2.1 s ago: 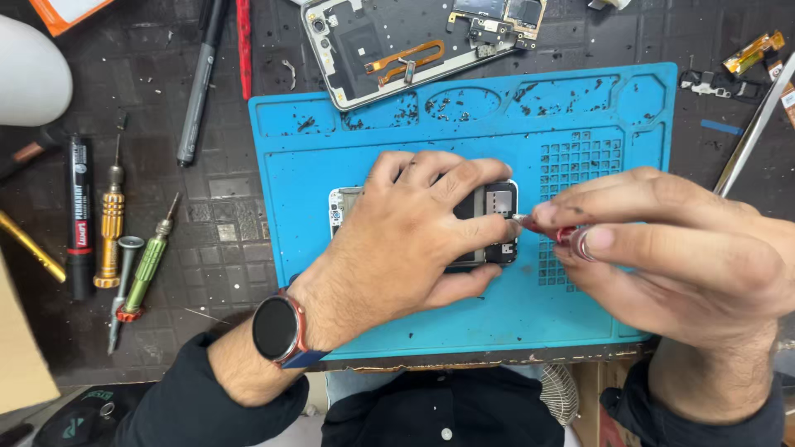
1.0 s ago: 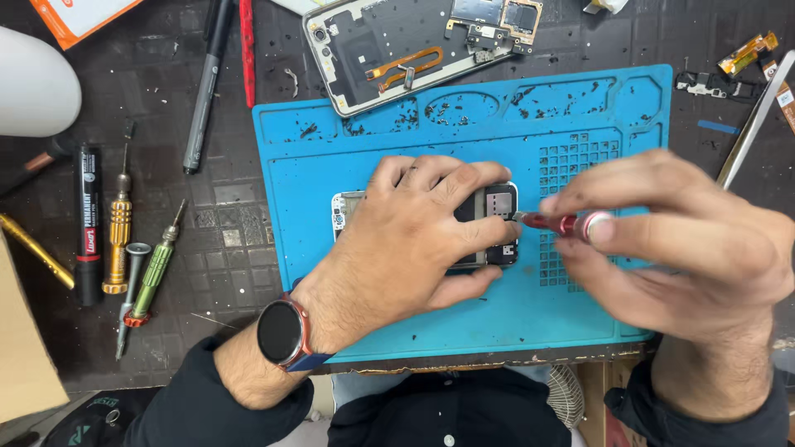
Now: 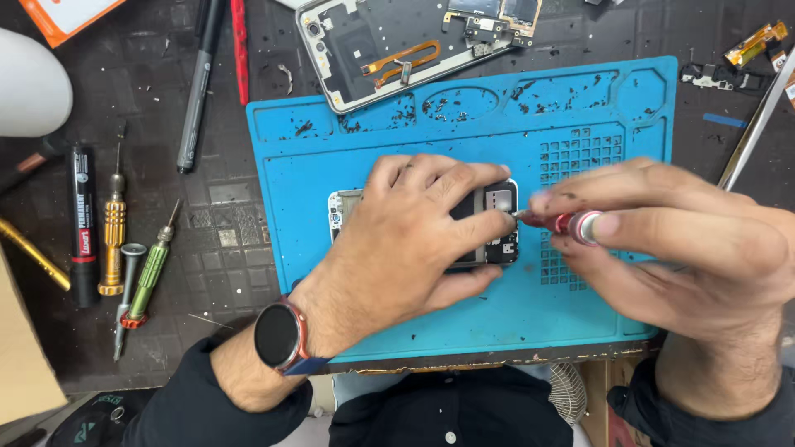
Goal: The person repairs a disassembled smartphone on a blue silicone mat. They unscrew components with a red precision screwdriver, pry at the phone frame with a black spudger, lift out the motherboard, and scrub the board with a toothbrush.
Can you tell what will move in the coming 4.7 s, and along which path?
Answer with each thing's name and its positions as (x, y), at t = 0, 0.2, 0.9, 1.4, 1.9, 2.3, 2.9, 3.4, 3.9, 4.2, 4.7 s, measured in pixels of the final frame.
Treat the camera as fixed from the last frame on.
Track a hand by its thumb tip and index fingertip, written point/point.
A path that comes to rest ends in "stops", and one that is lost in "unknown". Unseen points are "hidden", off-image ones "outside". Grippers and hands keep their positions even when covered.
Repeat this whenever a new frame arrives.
red precision screwdriver: (558, 222) (561, 227) (564, 213) (601, 147) (543, 158) (532, 162) (533, 158) (602, 169) (591, 156) stops
left hand: (493, 277)/(504, 231) (492, 279)/(507, 237) (500, 271)/(503, 231) (496, 274)/(504, 234) (497, 275)/(503, 234) (497, 275)/(506, 232) (497, 276)/(505, 233) (498, 274)/(505, 228) (497, 273)/(502, 225) (497, 275)/(502, 227) (506, 255)/(503, 214)
right hand: (552, 235)/(586, 216) (543, 242)/(584, 222) (548, 227)/(602, 193) (623, 156)/(669, 149) (561, 173)/(615, 151) (543, 180)/(594, 162) (554, 179)/(607, 159) (626, 147)/(666, 108) (609, 126)/(657, 78) (610, 135)/(655, 82) (614, 125)/(650, 84)

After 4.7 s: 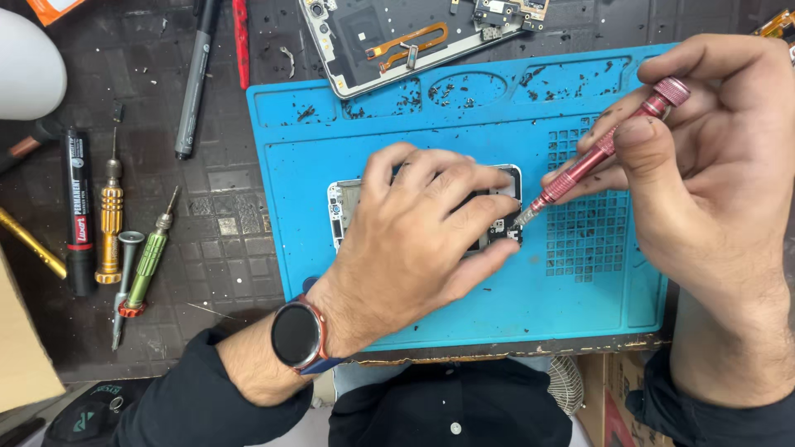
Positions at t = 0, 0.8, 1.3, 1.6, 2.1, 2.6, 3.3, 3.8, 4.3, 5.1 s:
red precision screwdriver: (599, 153) (604, 156) (609, 171) (601, 207) (588, 219) (578, 231) (570, 230) stops
left hand: (510, 247)/(508, 205) (502, 234)/(496, 222) (502, 242)/(494, 214) (502, 253)/(501, 195) (504, 252)/(500, 198) (502, 264)/(503, 204) stops
right hand: (625, 114)/(663, 72) (631, 120)/(672, 85) (616, 161)/(664, 125) (592, 214)/(670, 164) (580, 237)/(646, 192) (556, 253)/(609, 235) (558, 253)/(601, 235) (563, 239)/(596, 232) (553, 249)/(589, 238) (549, 259)/(600, 239)

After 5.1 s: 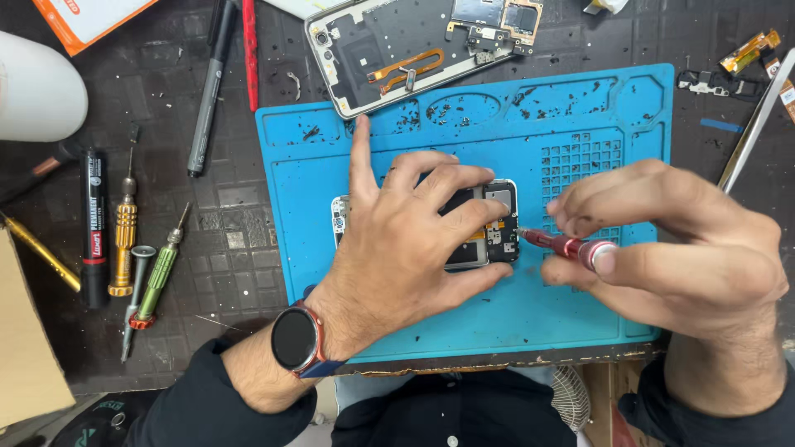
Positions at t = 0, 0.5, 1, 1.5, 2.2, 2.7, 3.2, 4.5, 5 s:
red precision screwdriver: (564, 246) (556, 242) (566, 245) (558, 248) (558, 248) (559, 243) (561, 237) (592, 142) (577, 144)
right hand: (546, 269)/(592, 249) (556, 250)/(585, 243) (544, 259)/(596, 239) (548, 255)/(586, 249) (540, 257)/(579, 252) (541, 258)/(584, 251) (548, 250)/(591, 246) (615, 162)/(644, 146) (593, 158)/(618, 144)

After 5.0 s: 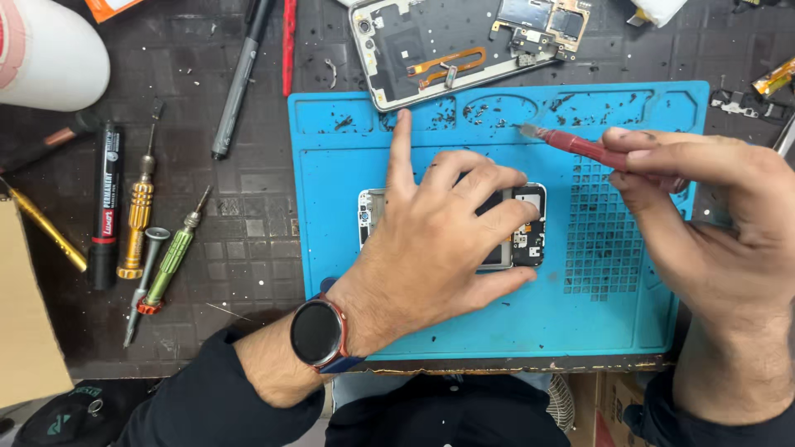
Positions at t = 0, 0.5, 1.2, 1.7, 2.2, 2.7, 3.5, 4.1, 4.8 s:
red precision screwdriver: (601, 154) (600, 154) (637, 198) (632, 207) (633, 210) (659, 208) (644, 218) (656, 165) (630, 174)
left hand: (523, 280)/(527, 215) (522, 280)/(525, 218) (506, 210)/(503, 177) (499, 211)/(497, 195) (499, 211)/(497, 197) (486, 188)/(485, 174) (430, 142)/(422, 118) (490, 208)/(503, 174) (490, 208)/(499, 183)
right hand: (615, 169)/(644, 157) (623, 171)/(656, 157) (656, 206)/(689, 178) (647, 211)/(688, 189) (647, 219)/(691, 195) (667, 226)/(720, 192) (641, 226)/(693, 193) (703, 147)/(690, 154) (657, 166)/(678, 158)

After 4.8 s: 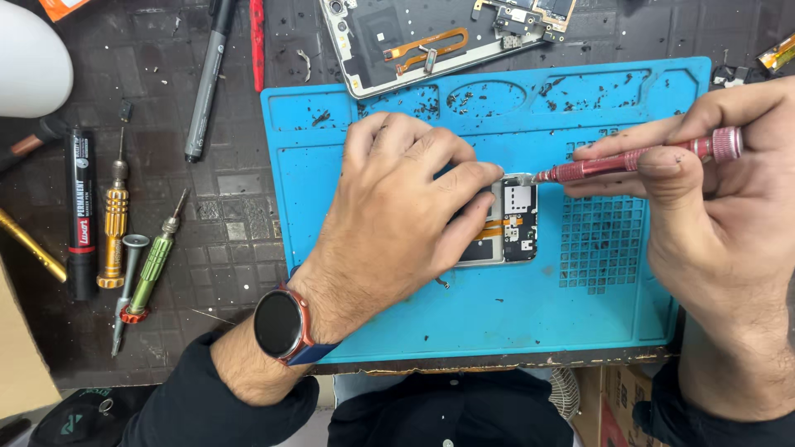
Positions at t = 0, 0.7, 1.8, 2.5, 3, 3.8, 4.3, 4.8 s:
red precision screwdriver: (627, 161) (614, 177) (563, 195) (555, 200) (546, 193) (547, 204) (557, 191) (561, 190)
phone back cover with orange flex cable: (429, 34) (429, 34) (429, 34) (429, 34) (429, 34) (440, 5) (441, 13) (441, 13)
left hand: (483, 201)/(490, 174) (480, 203)/(488, 177) (432, 134)/(434, 120) (402, 128)/(388, 122) (393, 120)/(388, 112) (348, 91)/(365, 67) (356, 88)/(377, 74) (387, 95)/(393, 79)
right hand: (655, 153)/(679, 142) (623, 171)/(677, 153) (550, 200)/(587, 192) (547, 197)/(571, 194) (539, 199)/(566, 200) (531, 200)/(563, 206) (550, 196)/(588, 197) (538, 200)/(590, 183)

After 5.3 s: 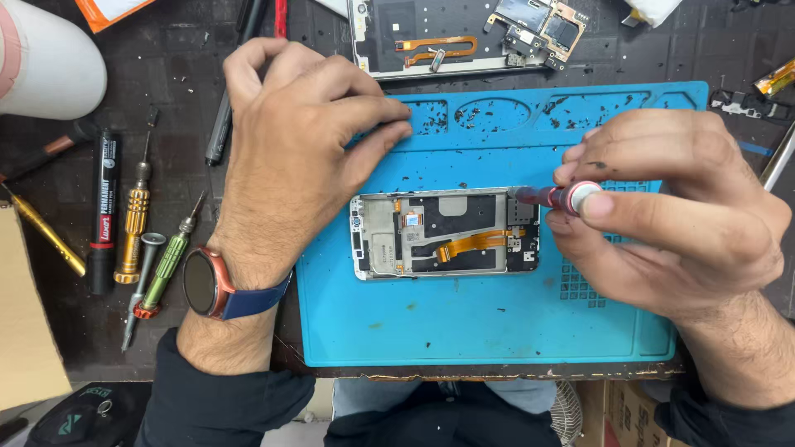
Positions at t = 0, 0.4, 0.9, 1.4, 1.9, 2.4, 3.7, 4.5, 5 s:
red precision screwdriver: (555, 197) (552, 201) (562, 200) (561, 215) (561, 204) (550, 216) (548, 211) (561, 205) (561, 204)
left hand: (396, 128)/(394, 118) (395, 127)/(391, 118) (398, 122)/(396, 119) (394, 109)/(395, 103) (388, 125)/(384, 123) (394, 120)/(384, 119) (469, 173)/(454, 158) (463, 181)/(459, 169) (457, 185)/(456, 172)
right hand: (545, 197)/(589, 194) (550, 199)/(585, 194) (554, 194)/(593, 197) (545, 215)/(583, 226) (538, 215)/(592, 214) (524, 220)/(567, 220) (523, 219)/(558, 212) (570, 209)/(624, 192) (563, 198)/(601, 182)

